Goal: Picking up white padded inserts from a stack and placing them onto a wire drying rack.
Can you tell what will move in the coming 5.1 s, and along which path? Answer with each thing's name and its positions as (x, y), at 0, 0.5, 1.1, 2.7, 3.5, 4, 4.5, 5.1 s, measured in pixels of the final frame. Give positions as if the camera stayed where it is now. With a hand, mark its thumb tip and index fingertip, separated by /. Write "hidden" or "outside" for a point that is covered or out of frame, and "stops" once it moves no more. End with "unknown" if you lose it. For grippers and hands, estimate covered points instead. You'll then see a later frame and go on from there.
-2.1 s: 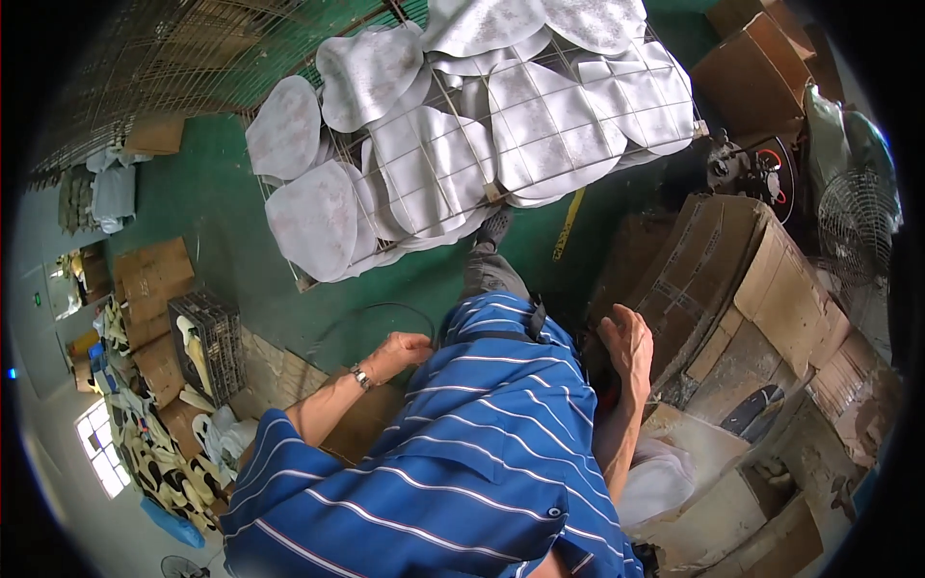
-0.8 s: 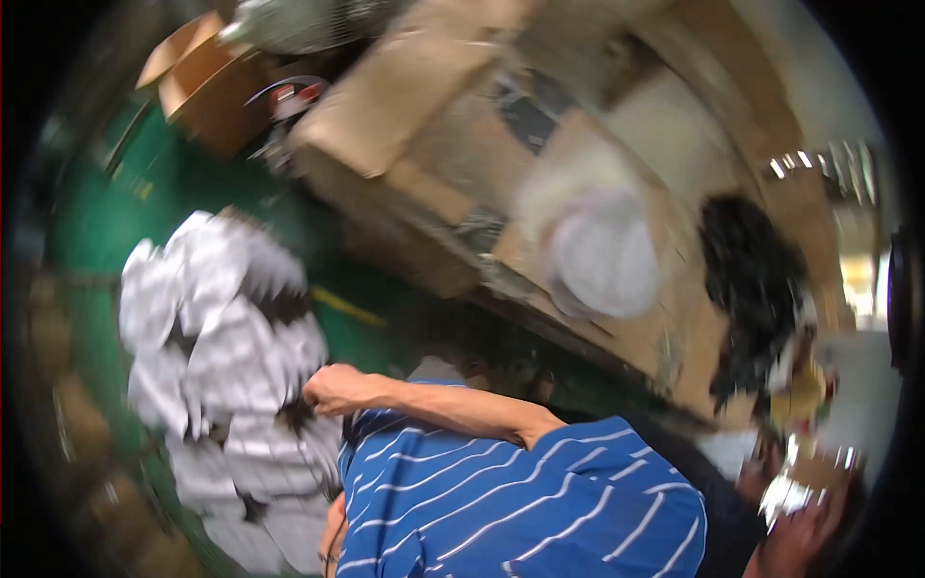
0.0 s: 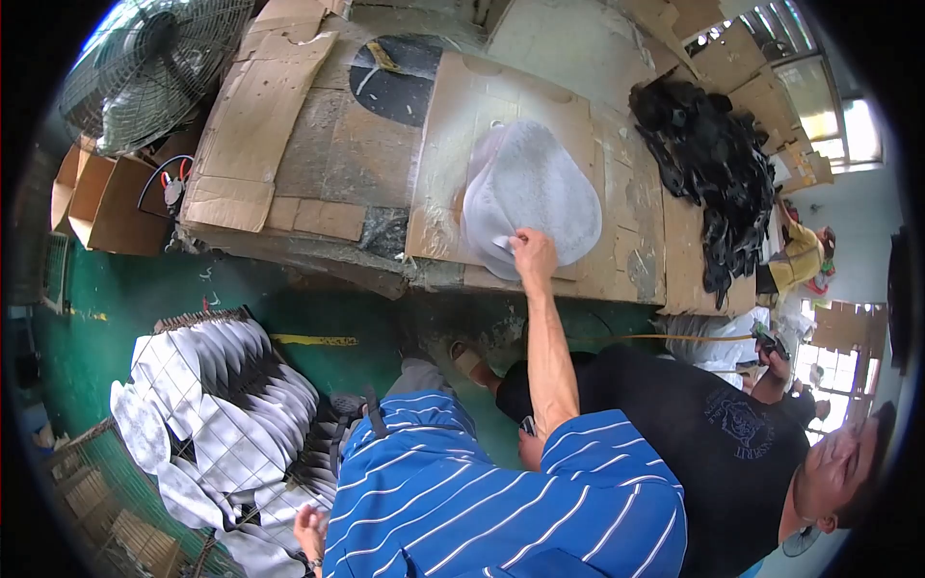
white padded insert: (539, 195) (555, 88) (219, 481) (314, 518) stops
white padded insert: hidden (532, 199) (532, 199) (532, 199) (532, 199) (532, 199) (532, 199) (536, 171)
left hand: (309, 509)/(304, 499) (273, 447)/(271, 432) (223, 494)/(215, 465) (356, 541)/(359, 552) (262, 408)/(252, 395) (280, 409)/(276, 397) (289, 407)/(286, 397) (290, 383)/(291, 374)
right hand: (517, 238)/(521, 236) (526, 73)/(530, 80) (220, 481)/(215, 476) (307, 431)/(294, 414) (425, 317)/(431, 309) (485, 260)/(496, 257) (495, 248)/(511, 243) (558, 156)/(561, 163)

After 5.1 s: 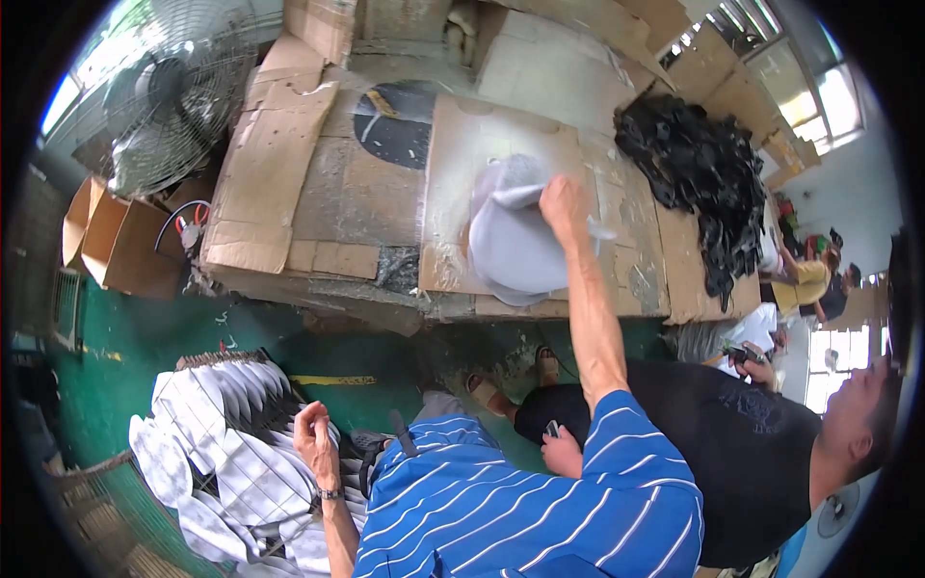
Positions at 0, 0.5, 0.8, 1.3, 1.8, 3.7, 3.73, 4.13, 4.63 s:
white padded insert: (532, 202) (353, 283) (257, 471) (220, 554) (230, 544) (253, 482) stops
left hand: (319, 414)/(320, 406) (370, 402)/(375, 363) (267, 479)/(261, 459) (244, 558)/(239, 551) (246, 543)/(238, 540) (290, 412)/(292, 406) (287, 411)/(290, 404) (286, 434)/(287, 423) (314, 431)/(313, 420)
right hand: (550, 186)/(553, 192) (340, 272)/(346, 257) (266, 450)/(259, 443) (222, 544)/(215, 544) (226, 526)/(221, 519) (393, 384)/(393, 369) (397, 383)/(397, 368) (437, 350)/(441, 341) (504, 269)/(516, 259)

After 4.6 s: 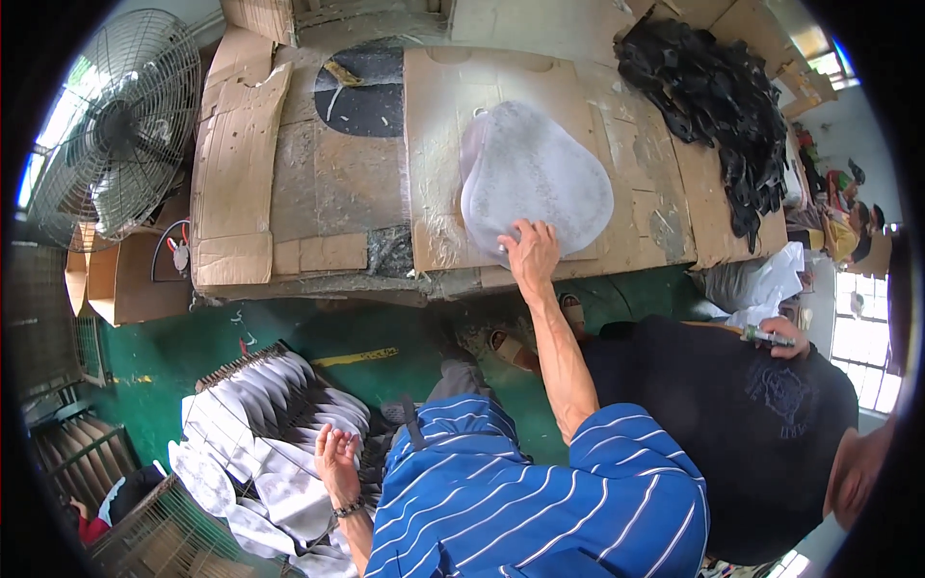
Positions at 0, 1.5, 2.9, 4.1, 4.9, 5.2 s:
white padded insert: (535, 181) (225, 393) (219, 435) stops
left hand: (328, 436)/(326, 424) (206, 422)/(207, 406) (278, 467)/(274, 476) (287, 409)/(279, 402) (331, 412)/(326, 403) (335, 411)/(330, 402)
right hand: (505, 237)/(518, 225) (209, 407)/(206, 396) (285, 410)/(277, 393) (395, 333)/(399, 319) (453, 286)/(458, 281) (474, 267)/(483, 260)

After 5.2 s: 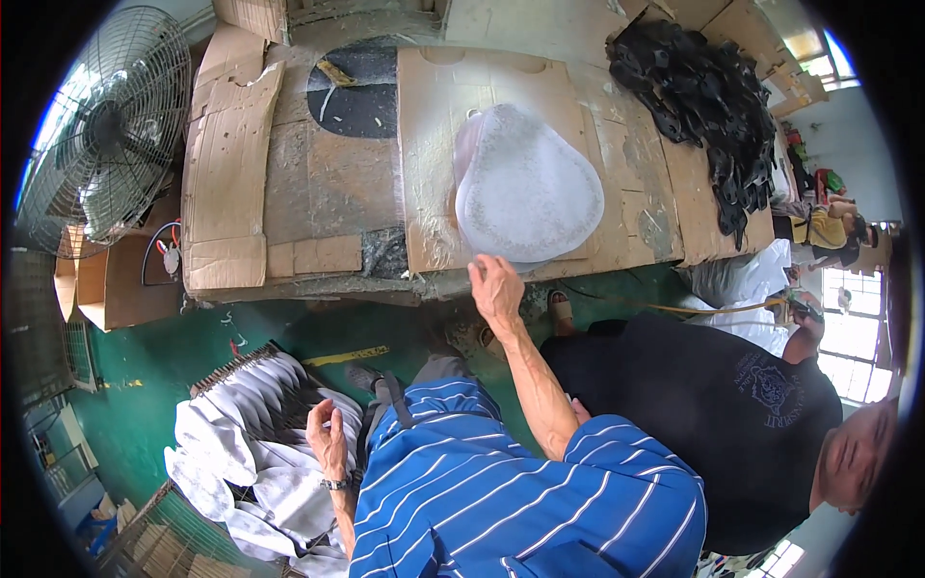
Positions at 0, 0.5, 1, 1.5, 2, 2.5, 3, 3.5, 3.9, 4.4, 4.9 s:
white padded insert: (528, 185) (526, 172) (372, 282) (228, 410) (181, 427) (209, 365) (186, 422) (142, 473) (205, 485) (190, 477) (195, 484)
hinged wire rack shelf: hidden hidden outside outside (262, 536) (292, 503) stops
left hand: (335, 411)/(329, 402) (326, 405)/(321, 395) (196, 492)/(187, 492) unknown
right hand: (471, 267)/(480, 260) (523, 209)/(528, 205) unknown

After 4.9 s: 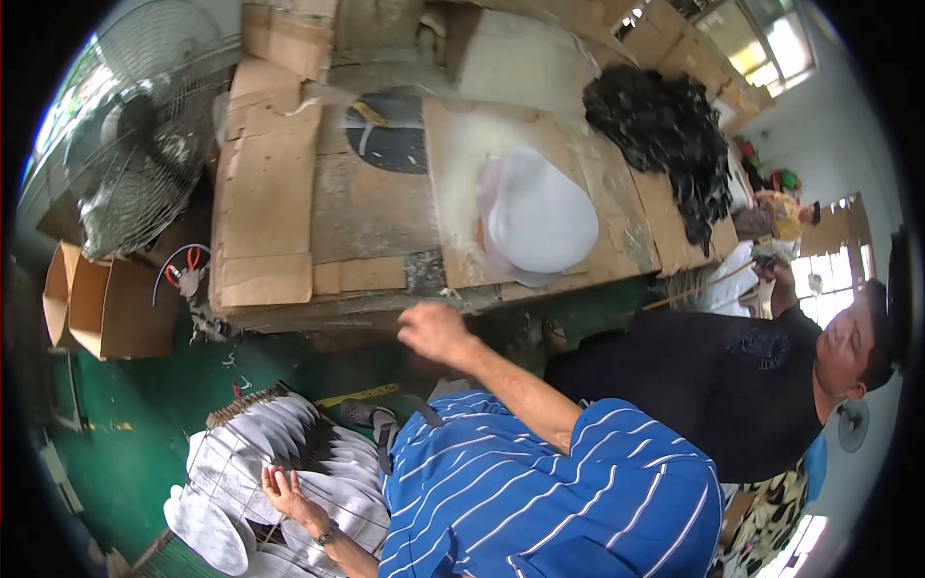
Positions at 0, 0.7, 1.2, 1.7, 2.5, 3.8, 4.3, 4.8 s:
left hand: (274, 476)/(265, 468) (385, 411)/(379, 401) (321, 446)/(315, 434) (324, 508)/(317, 502) (319, 479)/(311, 472) (377, 388)/(376, 374) (427, 394)/(421, 379) (394, 430)/(389, 420)
right hand: (405, 336)/(407, 325) (422, 414)/(407, 400) (416, 412)/(408, 392) (387, 481)/(374, 464) (401, 438)/(398, 423) (400, 421)/(396, 412) (383, 467)/(378, 458) (482, 287)/(491, 286)

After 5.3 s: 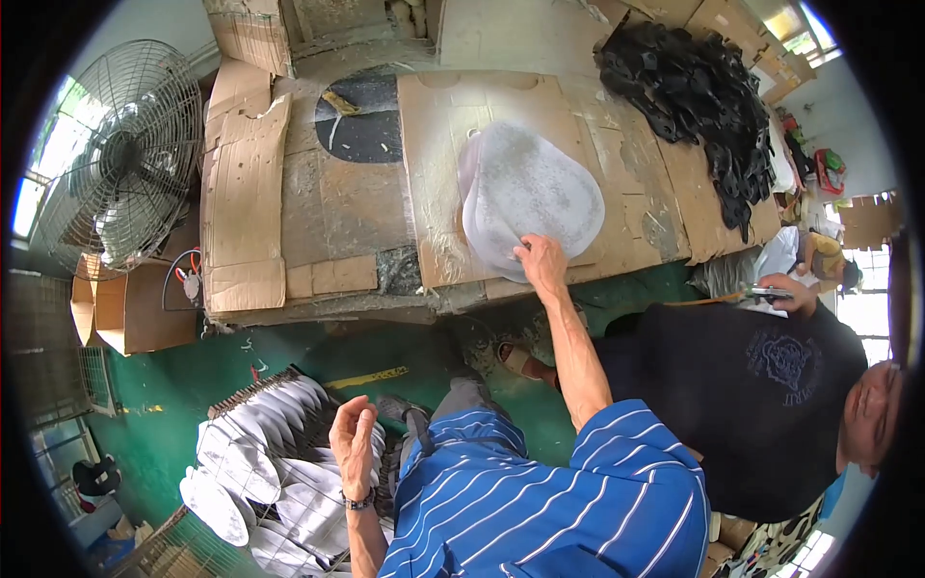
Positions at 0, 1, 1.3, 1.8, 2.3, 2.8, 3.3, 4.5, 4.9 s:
white padded insert: (535, 195) (292, 458) outside outside (281, 563) stops
white padded insert: hidden hidden hidden hidden (534, 206) (534, 206) (534, 206) (534, 206) (535, 187)
left hand: (367, 410)/(366, 399) (345, 453)/(345, 407) (289, 540)/(282, 531) outside (322, 569)/(317, 561) (321, 558)/(322, 551) (311, 499)/(307, 504) (343, 442)/(338, 430) (344, 435)/(339, 423)
right hand: (522, 243)/(529, 240) (264, 400)/(261, 386) (276, 536)/(270, 534) (272, 552)/(245, 545) (342, 475)/(322, 459) (351, 468)/(334, 451) (386, 430)/(374, 406) (499, 269)/(513, 257) (537, 221)/(540, 217)

